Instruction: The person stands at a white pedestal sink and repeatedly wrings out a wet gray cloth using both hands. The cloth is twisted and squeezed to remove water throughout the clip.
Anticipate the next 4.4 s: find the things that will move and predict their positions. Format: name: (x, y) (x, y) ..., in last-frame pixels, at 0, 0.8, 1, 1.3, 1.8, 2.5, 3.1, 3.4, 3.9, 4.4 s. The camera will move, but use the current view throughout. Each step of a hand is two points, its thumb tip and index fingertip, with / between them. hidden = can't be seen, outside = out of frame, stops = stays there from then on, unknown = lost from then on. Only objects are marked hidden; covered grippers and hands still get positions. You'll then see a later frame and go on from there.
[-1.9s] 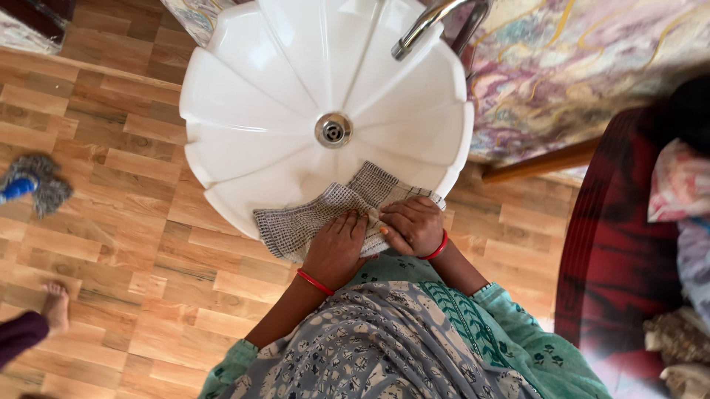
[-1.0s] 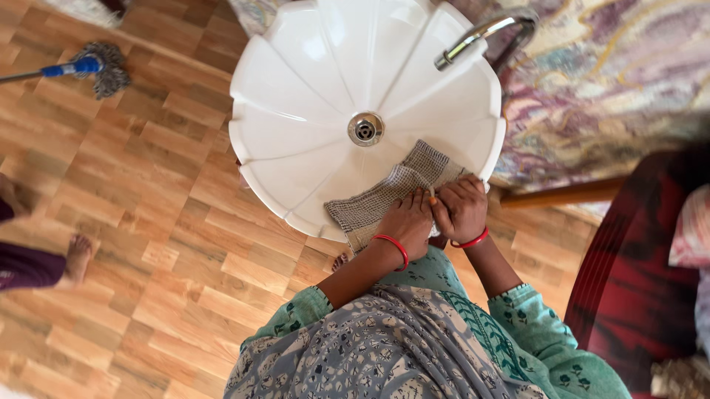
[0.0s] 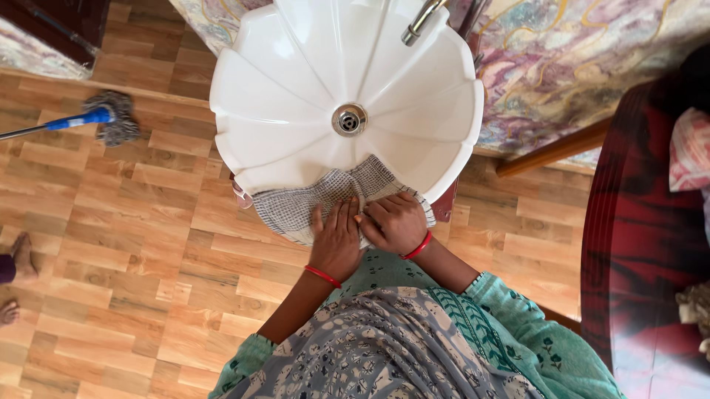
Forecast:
gray checked cloth: (338, 199) (385, 171) (390, 169) (390, 177) (355, 194) (304, 198) (344, 194) (362, 184) (386, 151) (399, 138)
left hand: (362, 239)/(352, 200) (437, 194)/(415, 156) (432, 186)/(417, 153) (429, 202)/(423, 167) (366, 231)/(375, 195) (322, 237)/(326, 212) (389, 238)/(376, 194) (413, 215)/(396, 185) (449, 163)/(417, 134) (453, 131)/(425, 110)
right hand: (362, 218)/(372, 217) (428, 158)/(427, 155) (432, 158)/(434, 156) (432, 170)/(430, 163) (383, 205)/(390, 203) (327, 232)/(334, 222) (378, 210)/(388, 208) (386, 184)/(400, 182) (421, 135)/(417, 124) (433, 106)/(425, 102)

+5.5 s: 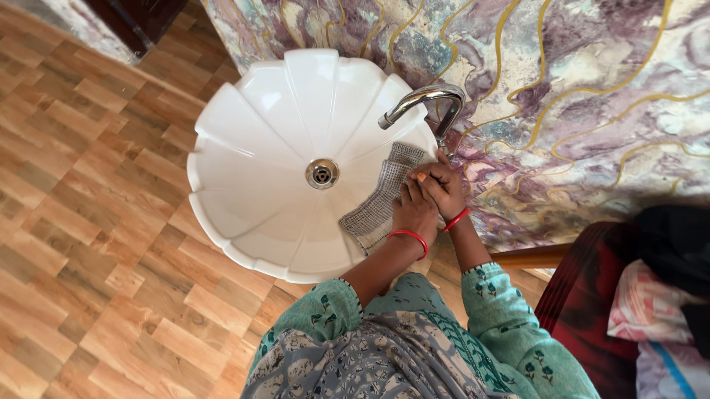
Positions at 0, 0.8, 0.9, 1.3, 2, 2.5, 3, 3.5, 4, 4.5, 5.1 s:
gray checked cloth: (386, 199) (359, 247) (349, 257) (304, 256) (325, 237) (335, 240) (363, 228) (367, 205) (367, 237) (332, 250) (305, 257)
left hand: (429, 210)/(417, 177) (360, 296)/(366, 267) (347, 297)/(353, 272) (290, 293)/(296, 280) (340, 292)/(340, 257) (361, 276)/(356, 255) (414, 266)/(394, 230) (409, 235)/(398, 194) (375, 293)/(387, 252) (319, 296)/(342, 266) (303, 303)/(311, 265)
right hand: (423, 177)/(414, 177) (376, 260)/(382, 252) (362, 269)/(369, 263) (293, 270)/(304, 270) (341, 262)/(344, 247) (364, 256)/(357, 241) (394, 225)/(389, 219) (398, 191)/(397, 188) (381, 242)/(389, 245) (341, 264)/(348, 268) (305, 281)/(311, 270)

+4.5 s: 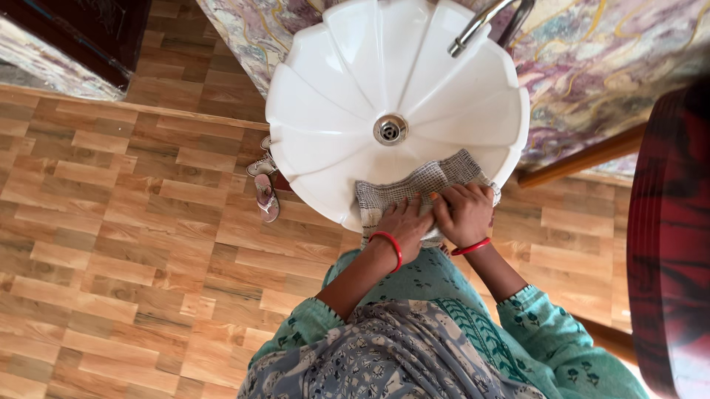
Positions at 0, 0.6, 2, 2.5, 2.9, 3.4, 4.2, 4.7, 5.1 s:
gray checked cloth: (419, 191) (398, 205) (412, 172) (388, 196) (360, 203) (367, 199) (406, 176) (403, 188) (387, 198)
left hand: (420, 239)/(432, 203) (408, 250)/(402, 212) (445, 210)/(435, 171) (400, 221)/(397, 202) (365, 232)/(364, 209) (403, 244)/(385, 209) (447, 208)/(431, 179) (428, 211)/(423, 186) (402, 226)/(401, 204)
right hand: (437, 198)/(443, 201) (413, 224)/(413, 212) (446, 175)/(444, 168) (408, 208)/(416, 206) (369, 218)/(374, 216) (396, 214)/(406, 214) (450, 173)/(447, 168) (435, 187)/(438, 183) (420, 203)/(423, 201)

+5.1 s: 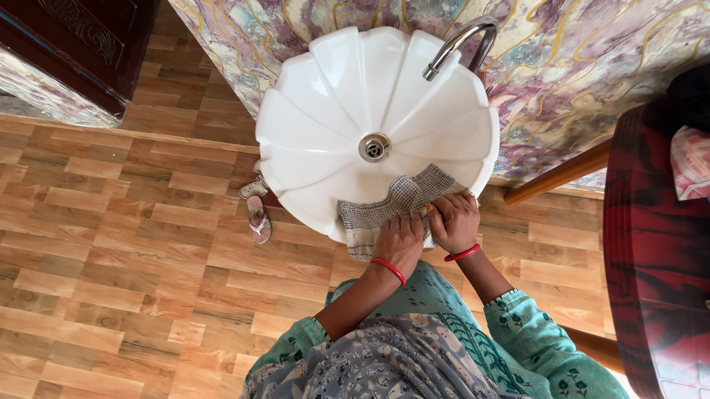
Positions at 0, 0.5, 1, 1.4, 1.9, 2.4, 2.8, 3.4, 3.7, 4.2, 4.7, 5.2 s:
gray checked cloth: (399, 205) (391, 206) (400, 197) (415, 189) (416, 191) (410, 185) (418, 190) (415, 198) (412, 193) (396, 196) (386, 209) (385, 213)
left hand: (415, 232)/(413, 211) (407, 231)/(401, 214) (446, 218)/(417, 200) (468, 201)/(441, 173) (465, 203)/(434, 177) (469, 197)/(421, 163) (452, 199)/(435, 182) (476, 216)/(432, 181) (476, 208)/(432, 178) (454, 219)/(424, 190) (427, 240)/(407, 197) (408, 246)/(403, 206)
right hand: (432, 207)/(435, 205) (429, 208)/(431, 201) (446, 184)/(446, 182) (468, 184)/(453, 167) (465, 180)/(456, 169) (449, 170)/(450, 166) (464, 186)/(454, 172) (436, 181)/(446, 181) (422, 176)/(436, 174) (421, 184)/(433, 181) (410, 202)/(424, 203) (413, 212)/(422, 213)

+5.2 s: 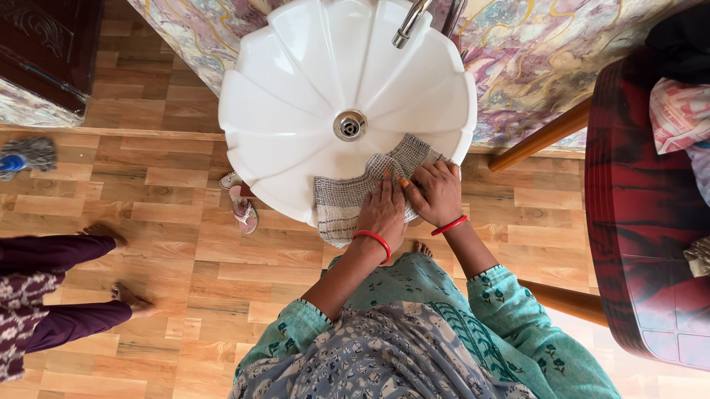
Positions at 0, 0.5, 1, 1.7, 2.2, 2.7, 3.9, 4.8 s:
gray checked cloth: (377, 186) (372, 189) (384, 172) (407, 144) (407, 126) (396, 154) (376, 177) (390, 162)
left hand: (404, 219)/(396, 178) (409, 223)/(402, 178) (439, 199)/(413, 158) (468, 134)/(429, 106) (455, 135)/(424, 101) (435, 168)/(425, 137) (417, 192)/(407, 160) (428, 178)/(416, 143)
right hand: (406, 183)/(416, 184) (413, 196)/(418, 187) (428, 166)/(443, 163) (450, 110)/(451, 96) (444, 94)/(453, 84) (437, 139)/(446, 135) (425, 172)/(424, 166) (435, 140)/(441, 138)

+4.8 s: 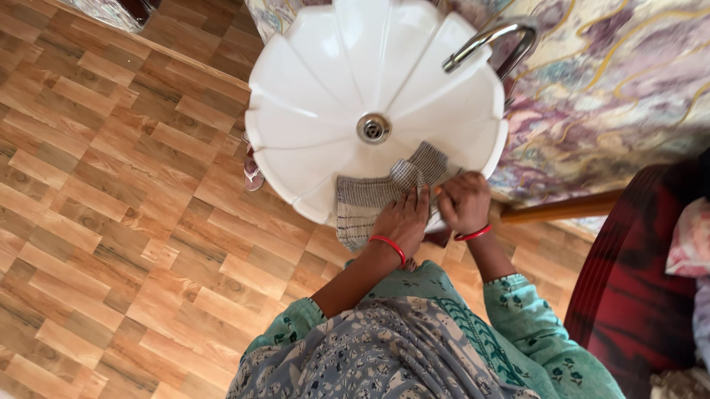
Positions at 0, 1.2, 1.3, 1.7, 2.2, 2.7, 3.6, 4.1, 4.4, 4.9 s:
gray checked cloth: (390, 195) (327, 207) (323, 205) (353, 211) (387, 195) (375, 192) (339, 200) (325, 209) (337, 211) (358, 207)
left hand: (420, 223)/(421, 186) (361, 251)/(346, 212) (364, 249)/(348, 213) (410, 242)/(387, 202) (429, 235)/(419, 182) (418, 222)/(406, 193) (349, 236)/(348, 212) (353, 254)/(348, 217) (380, 254)/(368, 213) (409, 224)/(390, 196)
right hand: (439, 192)/(445, 192) (351, 235)/(357, 226) (359, 235)/(363, 226) (401, 217)/(406, 214) (430, 197)/(421, 187) (407, 204)/(400, 189) (331, 235)/(341, 213) (357, 235)/(360, 228) (382, 227)/(384, 221) (416, 213)/(408, 196)

